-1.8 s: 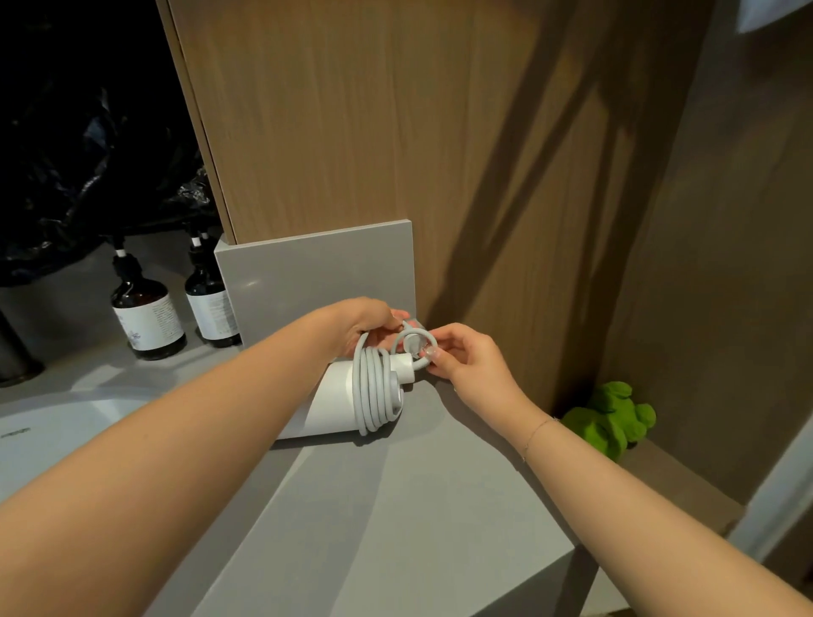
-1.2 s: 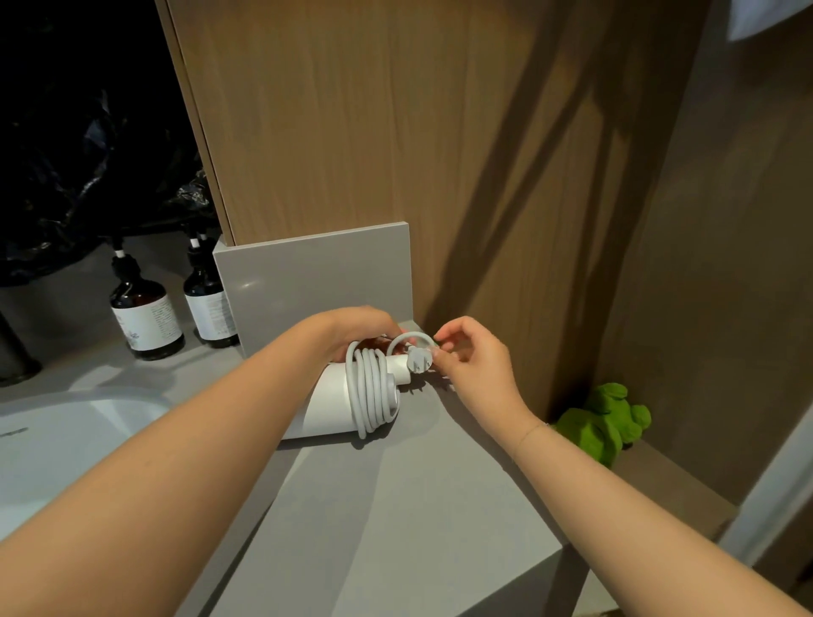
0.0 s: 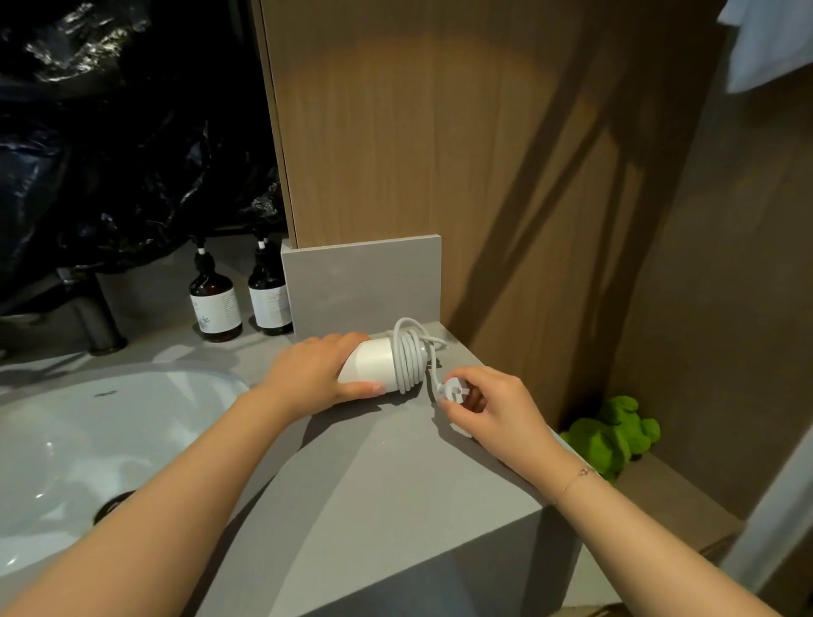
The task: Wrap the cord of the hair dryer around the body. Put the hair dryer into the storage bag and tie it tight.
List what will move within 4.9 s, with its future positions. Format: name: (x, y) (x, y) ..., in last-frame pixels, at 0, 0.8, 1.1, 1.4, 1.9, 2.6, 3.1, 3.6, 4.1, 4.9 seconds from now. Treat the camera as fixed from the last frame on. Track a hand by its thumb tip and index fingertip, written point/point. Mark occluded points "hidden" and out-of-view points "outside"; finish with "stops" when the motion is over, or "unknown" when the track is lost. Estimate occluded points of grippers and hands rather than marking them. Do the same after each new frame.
white hair dryer with cord: (372, 364) (372, 360) (366, 360) (348, 360) (338, 343) (346, 340) stops
beige drawstring storage bag: (588, 581) (588, 581) (588, 581) (588, 581) (588, 581) (588, 581) (588, 581) (588, 581) (573, 542) (732, 613)
left hand: (382, 390)/(371, 343) (361, 371)/(351, 333) (342, 376)/(341, 338) (324, 369)/(322, 335) (317, 355)/(299, 321) (431, 437)/(429, 394) (702, 566)/(696, 506) (682, 606)/(669, 563) (622, 607)/(612, 572) (654, 588)/(661, 567)
right hand: (439, 396)/(436, 381) (394, 406)/(384, 402) (407, 400)/(377, 385) (382, 389)/(361, 342) (370, 371)/(356, 318) (508, 434)/(496, 389) outside/(780, 554) outside/(766, 607) (677, 585)/(685, 579) (765, 558)/(754, 550)

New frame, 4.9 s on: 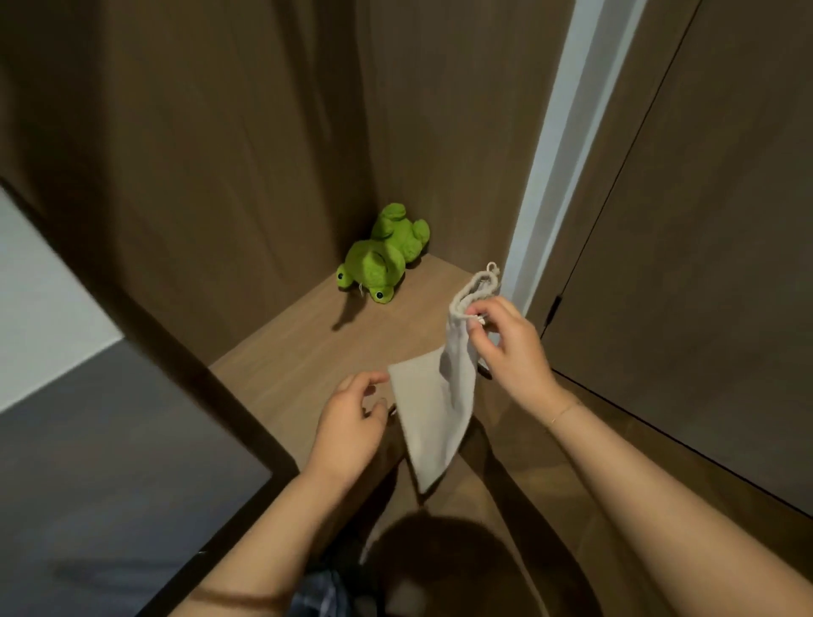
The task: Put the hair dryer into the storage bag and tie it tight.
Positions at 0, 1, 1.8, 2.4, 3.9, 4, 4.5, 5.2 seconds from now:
beige drawstring storage bag: (438, 388) hidden outside outside outside outside outside outside

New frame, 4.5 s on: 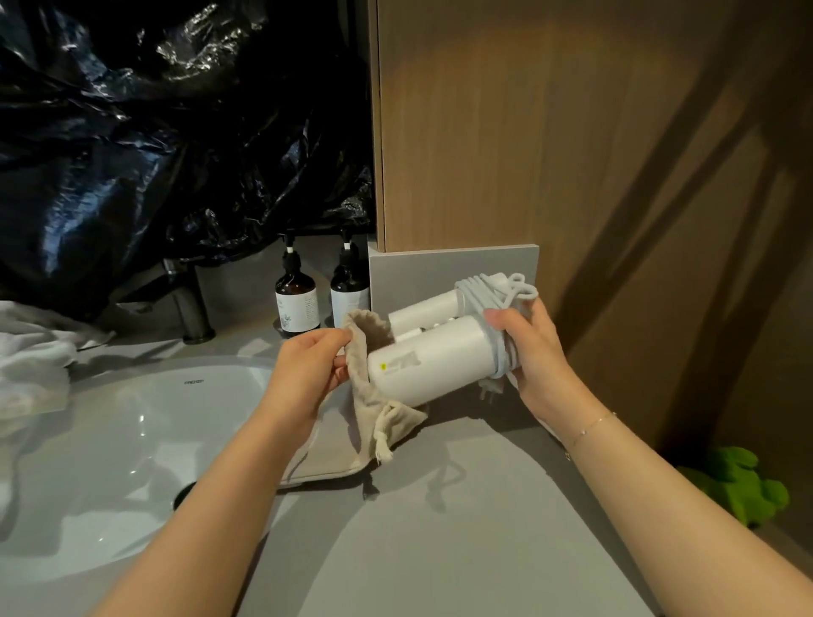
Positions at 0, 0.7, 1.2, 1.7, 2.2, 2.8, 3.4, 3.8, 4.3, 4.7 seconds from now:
white hair dryer with cord: (445, 349) (458, 323) (582, 252) (546, 262) (527, 279) (501, 226) (480, 250) (475, 254) (451, 233) (437, 216)
beige drawstring storage bag: (340, 426) (347, 384) (434, 350) (430, 379) (434, 405) (452, 381) (457, 373) (450, 373) (441, 357) (441, 356)
left hand: (350, 335)/(357, 347) (414, 344)/(431, 350) (509, 267)/(512, 263) (475, 268)/(475, 291) (467, 277)/(461, 321) (434, 254)/(444, 266) (443, 299)/(436, 277) (433, 267)/(440, 261) (356, 218)/(372, 230) (414, 229)/(400, 257)
right hand: (482, 308)/(499, 283) (468, 312)/(500, 279) (546, 280)/(596, 245) (511, 302)/(538, 262) (520, 276)/(517, 271) (528, 299)/(517, 302) (505, 249)/(495, 256) (498, 257)/(488, 256) (501, 213)/(491, 214) (499, 198)/(486, 188)

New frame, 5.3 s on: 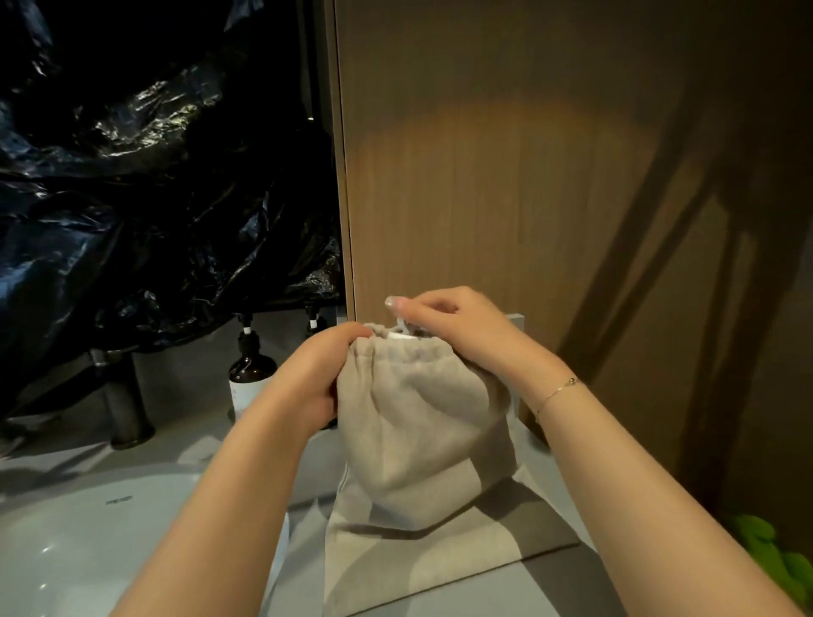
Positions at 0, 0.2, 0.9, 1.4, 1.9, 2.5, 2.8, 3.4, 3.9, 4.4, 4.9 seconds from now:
white hair dryer with cord: (401, 335) (397, 336) (382, 341) hidden hidden hidden hidden hidden hidden hidden hidden
beige drawstring storage bag: (426, 471) (428, 467) (426, 456) (422, 451) (405, 401) (401, 427) (389, 427) (376, 442) (403, 443) (403, 437) (395, 417)
left hand: (377, 338)/(385, 346) (366, 321)/(381, 343) (358, 315)/(353, 340) (352, 303)/(349, 326) (302, 203)/(312, 242) (245, 283)/(263, 279) (299, 282)/(318, 272) (319, 282)/(312, 310) (286, 292)/(264, 348) (380, 303)/(388, 337) (396, 449)/(374, 409)
right hand: (391, 295)/(400, 337) (387, 317)/(383, 338) (429, 319)/(429, 344) (457, 291)/(467, 326) (513, 197)/(498, 215) (551, 255)/(545, 239) (511, 269)/(489, 243) (436, 310)/(471, 330) (544, 257)/(567, 277) (534, 271)/(523, 293) (452, 454)/(460, 389)

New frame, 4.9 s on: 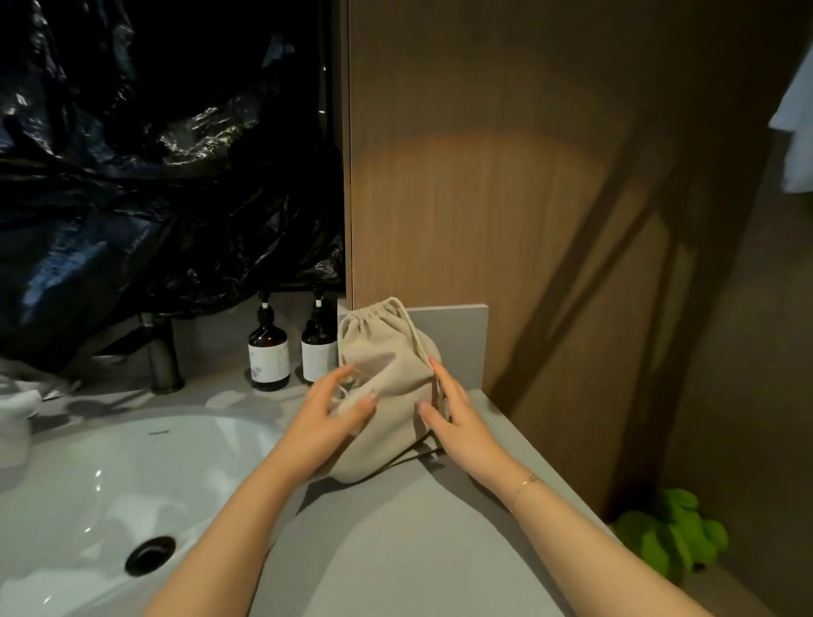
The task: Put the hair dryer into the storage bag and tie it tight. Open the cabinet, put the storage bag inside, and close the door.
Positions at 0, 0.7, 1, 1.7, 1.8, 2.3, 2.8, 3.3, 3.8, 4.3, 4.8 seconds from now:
left hand: (376, 390)/(362, 365) (404, 500)/(399, 450) (568, 560)/(544, 493) outside outside outside outside outside stops
right hand: (416, 399)/(427, 355) (471, 488)/(464, 445) (614, 566)/(598, 504) outside outside outside outside outside outside outside outside

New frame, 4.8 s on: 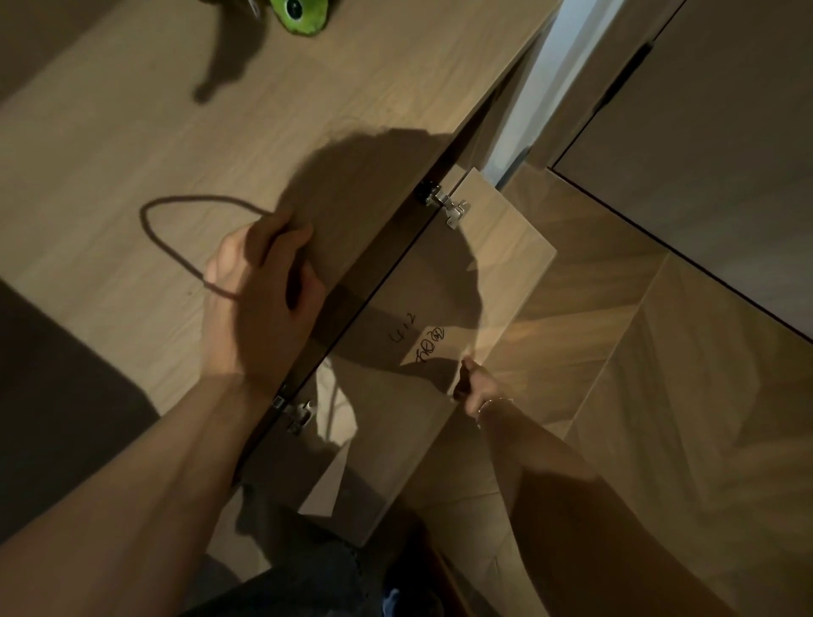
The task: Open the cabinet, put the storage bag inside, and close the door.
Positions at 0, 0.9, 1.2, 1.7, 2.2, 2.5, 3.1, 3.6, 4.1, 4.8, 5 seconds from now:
beige drawstring storage bag: hidden hidden hidden hidden hidden hidden hidden hidden hidden (541, 269) (497, 295)
wooden flip-down cabinet door: (400, 350) outside stops
left hand: (305, 263)/(296, 229) (318, 323)/(318, 262) unknown
right hand: (464, 357)/(449, 367) (529, 335)/(521, 293) (808, 338)/(714, 159) unknown

